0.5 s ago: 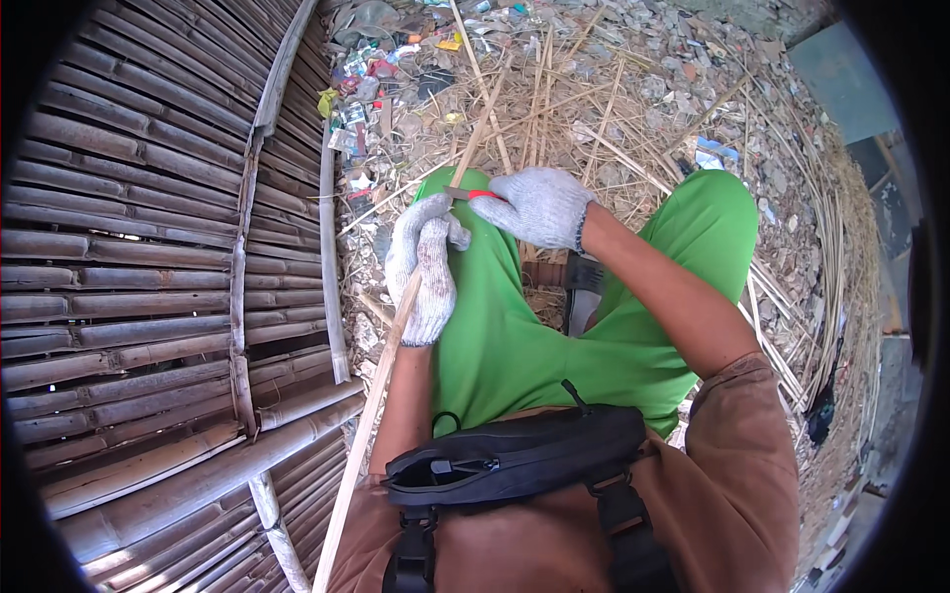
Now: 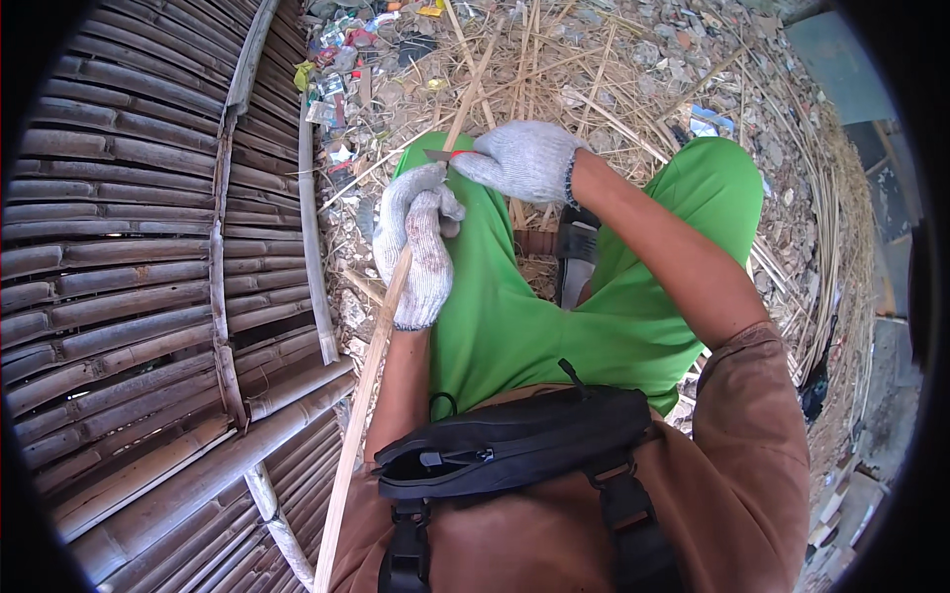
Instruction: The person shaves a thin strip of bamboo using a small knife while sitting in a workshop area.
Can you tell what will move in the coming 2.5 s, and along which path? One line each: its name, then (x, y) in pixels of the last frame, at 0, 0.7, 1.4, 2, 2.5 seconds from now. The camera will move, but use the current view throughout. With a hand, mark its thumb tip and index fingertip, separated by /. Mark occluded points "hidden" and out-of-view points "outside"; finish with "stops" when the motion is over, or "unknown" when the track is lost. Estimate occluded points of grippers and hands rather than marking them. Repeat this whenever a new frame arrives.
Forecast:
long thin bamboo strip: (395, 291) (385, 325) (385, 307) (387, 307) (381, 349)
left hand: (424, 192)/(432, 173) (405, 235)/(413, 210) (414, 213)/(423, 190) (415, 213)/(426, 192) (406, 259)/(416, 229)

